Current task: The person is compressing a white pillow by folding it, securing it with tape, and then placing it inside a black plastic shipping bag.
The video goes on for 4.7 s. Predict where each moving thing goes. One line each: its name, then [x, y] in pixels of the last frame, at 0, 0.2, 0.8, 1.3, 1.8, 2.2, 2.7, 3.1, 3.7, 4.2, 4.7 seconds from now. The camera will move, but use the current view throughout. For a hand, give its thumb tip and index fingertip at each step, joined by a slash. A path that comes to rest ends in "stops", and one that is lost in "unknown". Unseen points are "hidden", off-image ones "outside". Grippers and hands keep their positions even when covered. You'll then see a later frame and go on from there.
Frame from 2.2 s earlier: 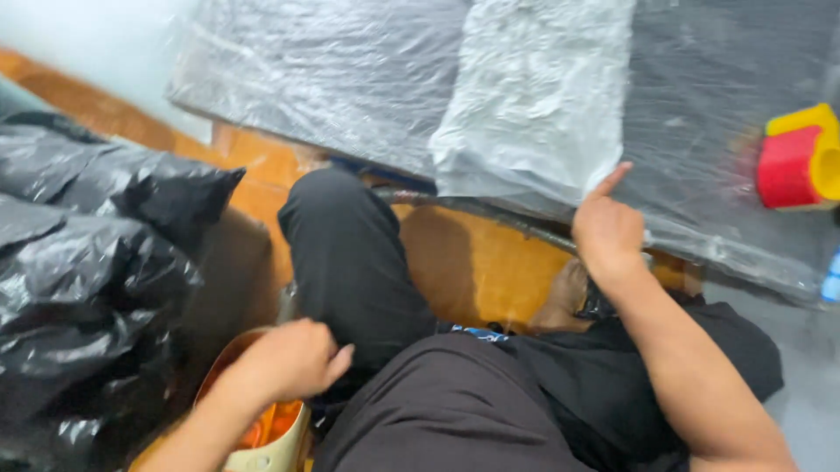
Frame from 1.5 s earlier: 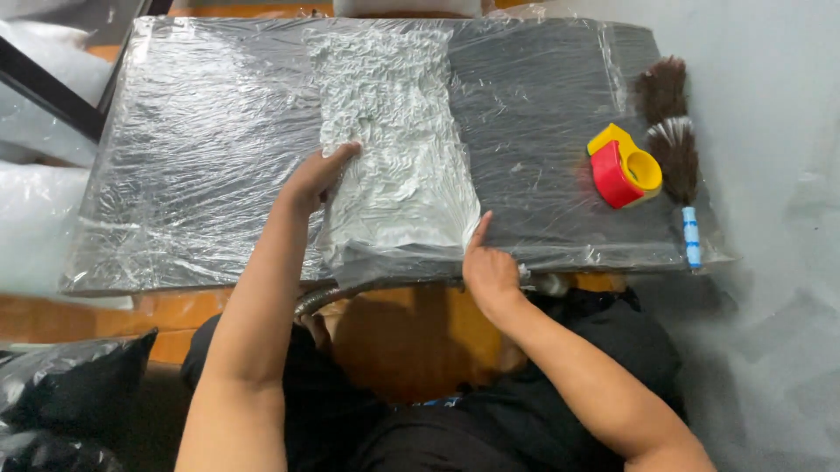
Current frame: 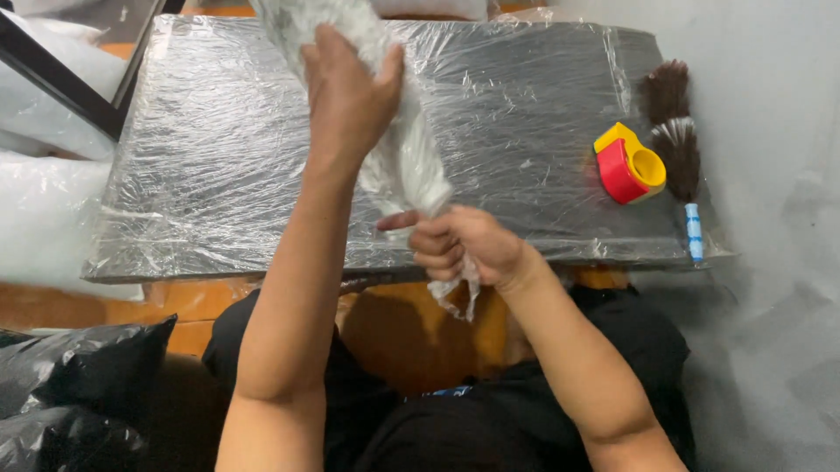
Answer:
white pillow in clear plastic wrap: [387, 111] [368, 121] [405, 149] [403, 158] [404, 161] [396, 162] [389, 172] [384, 178] [388, 184] [380, 187] [387, 190]
red and yellow tape dispenser: [627, 165] [627, 165] [627, 165] [627, 165] [627, 165] [626, 169] [621, 185] [564, 292] [503, 304] [492, 302] [499, 303]
left hand: [397, 47]/[351, 48] [482, 124]/[441, 90] [473, 190]/[459, 156] [473, 282]/[474, 272] [475, 278]/[473, 278] [464, 279]/[470, 285] [461, 284]/[468, 291] [455, 279]/[463, 288] [450, 286]/[465, 291] [441, 292]/[458, 296] [453, 285]/[462, 299]
right hand: [422, 226]/[385, 225] [469, 212]/[439, 221] [480, 271]/[483, 266] [475, 273]/[477, 268] [460, 335]/[461, 317] [607, 183]/[644, 172] [645, 187]/[636, 185] [613, 280]/[573, 273] [528, 310]/[525, 303] [511, 305]/[514, 298] [519, 308]/[517, 301]

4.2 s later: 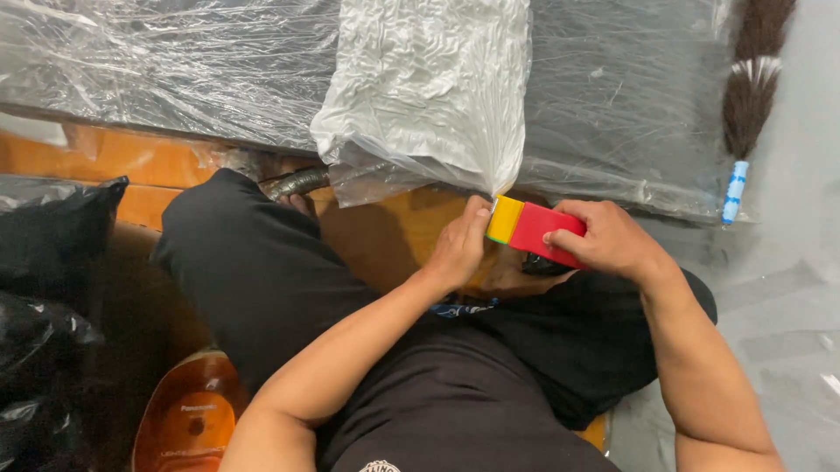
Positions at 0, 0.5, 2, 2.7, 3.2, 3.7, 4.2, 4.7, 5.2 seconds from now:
red and yellow tape dispenser: [537, 232] [538, 233] [576, 258] [537, 258] [505, 266] [688, 120] [680, 112] stops
left hand: [483, 211]/[494, 217] [487, 203]/[488, 220] [477, 205]/[478, 215] [486, 207]/[479, 217] [492, 209]/[485, 220] [481, 209]/[476, 221] [466, 204]/[470, 220] [463, 204]/[468, 223] [457, 210]/[460, 224]
right hand: [554, 238]/[552, 229] [554, 241]/[550, 232] [597, 270]/[596, 265] [548, 272]/[558, 267] [502, 273]/[522, 272] [669, 136]/[703, 128] [574, 163]/[575, 147] [496, 230]/[493, 225] [479, 215]/[474, 213]

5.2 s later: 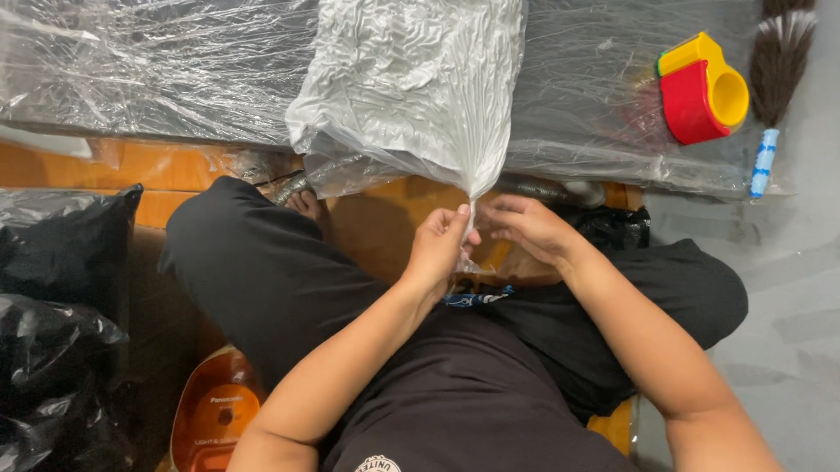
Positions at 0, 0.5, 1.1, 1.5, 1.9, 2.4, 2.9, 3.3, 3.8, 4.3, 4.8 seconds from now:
white pillow in clear plastic wrap: [415, 59] [422, 62] [421, 60] [417, 59] [416, 69] stops
left hand: [462, 208]/[467, 222] [462, 212]/[467, 228] [466, 222]/[463, 231] [466, 236]/[459, 229] [476, 232]/[466, 233] [477, 234]/[477, 228] [481, 221]/[472, 235] [483, 213]/[477, 229] [481, 214]/[479, 229] [497, 231]/[476, 235] [488, 231]/[475, 230]
right hand: [486, 211]/[481, 209] [431, 207]/[425, 204] [507, 204]/[513, 201] [440, 210]/[462, 214] [478, 216]/[491, 227] [506, 229]/[505, 210] [492, 228]/[490, 217] [507, 230]/[503, 215] [495, 248]/[494, 225] [510, 234]/[507, 225] [514, 227]/[510, 227]

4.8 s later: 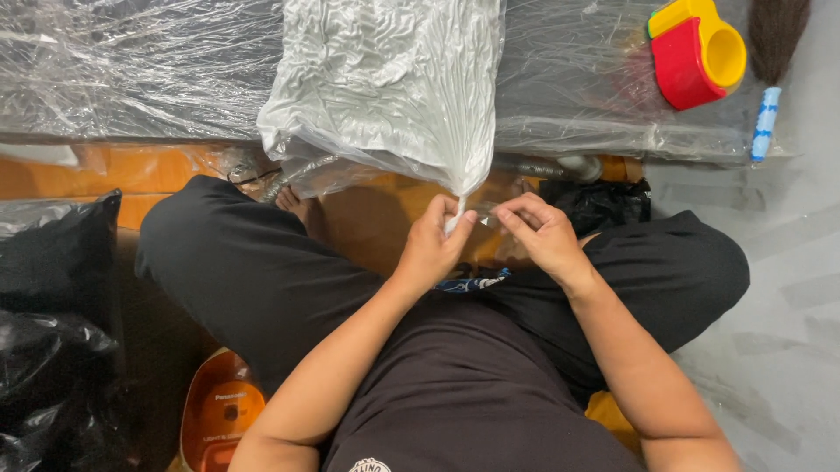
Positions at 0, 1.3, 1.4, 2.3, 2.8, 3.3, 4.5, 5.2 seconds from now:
left hand: [473, 219]/[460, 218] [449, 217]/[444, 216] [447, 215]/[441, 214] [441, 221]/[439, 215] [445, 225]/[443, 217] [445, 230]/[441, 213] [438, 229]/[436, 212] [439, 229]/[434, 207]
right hand: [501, 213]/[496, 213] [395, 187]/[388, 196] [431, 204]/[431, 212] [436, 201]/[430, 193] [436, 206]/[432, 193] [439, 207]/[437, 201] stops

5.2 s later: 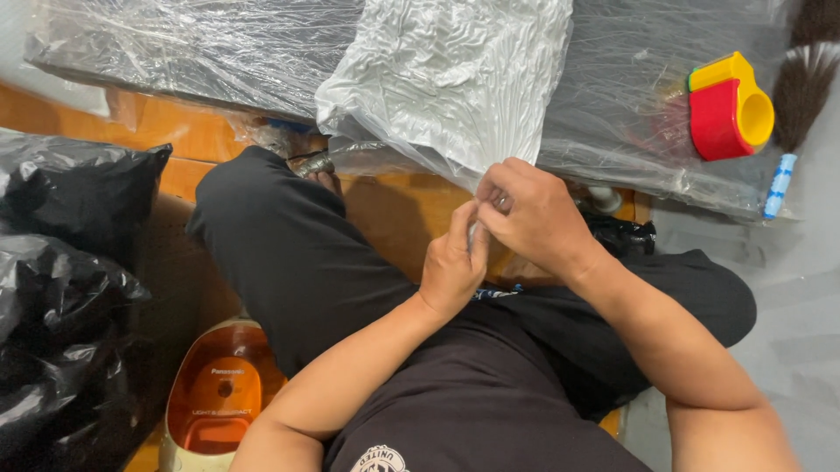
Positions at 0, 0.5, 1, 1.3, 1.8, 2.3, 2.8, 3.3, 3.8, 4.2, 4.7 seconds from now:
white pillow in clear plastic wrap: [454, 63] [452, 64] [452, 65] [453, 64] [451, 55] [453, 59] [456, 62] [454, 66] [456, 54] outside [486, 3]
left hand: [480, 228]/[479, 206] [476, 219]/[483, 212] [487, 229]/[478, 204] [488, 234]/[484, 203] [479, 232]/[480, 208] [478, 228]/[488, 206] [484, 227]/[489, 225] [486, 223]/[493, 220] [481, 221]/[483, 221] [497, 215]/[483, 219] [493, 214]/[488, 226]
right hand: [483, 205]/[487, 200] [489, 217]/[482, 199] [487, 227]/[479, 200] [482, 224]/[478, 197] [493, 202]/[475, 199] [491, 200]/[482, 193] [505, 243]/[511, 232] [504, 216]/[509, 206] [492, 217]/[497, 208] [487, 209]/[486, 194] [492, 217]/[499, 206]

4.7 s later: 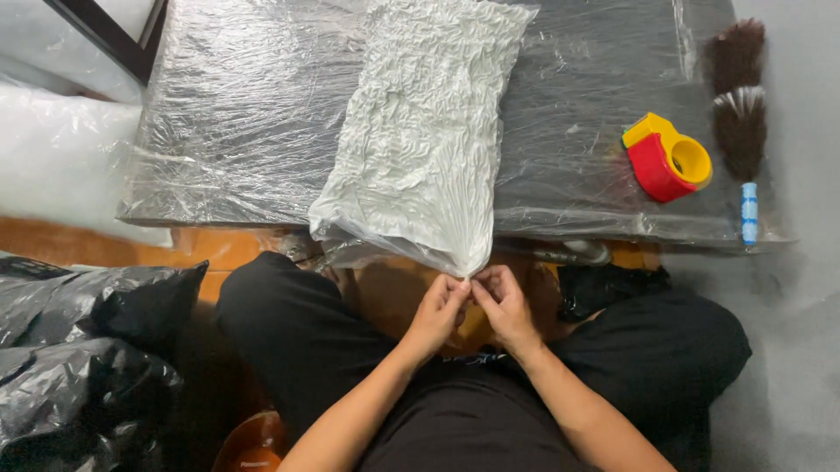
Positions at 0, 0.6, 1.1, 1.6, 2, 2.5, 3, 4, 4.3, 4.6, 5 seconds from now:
white pillow in clear plastic wrap: [425, 125] [423, 132] [418, 134] [410, 135] [427, 126] [436, 127] [438, 123] [434, 107] [430, 97] [435, 79] [439, 84]
left hand: [466, 283]/[467, 295] [470, 284]/[471, 289] [410, 252]/[405, 264] [336, 229]/[340, 232] [410, 247]/[345, 214] [434, 252]/[416, 205] [451, 256]/[471, 228] [451, 184]/[456, 186] [453, 161]/[478, 118] [447, 193]/[472, 152] [446, 161]/[475, 107]
right hand: [471, 287]/[476, 275] [472, 286]/[476, 264] [468, 278]/[460, 268] [470, 275]/[463, 267] [511, 255]/[507, 248] [498, 244]/[494, 235] [485, 245]/[484, 236] [474, 204]/[483, 176] [477, 179]/[494, 159] [489, 151]/[505, 126] [493, 142]/[494, 121]

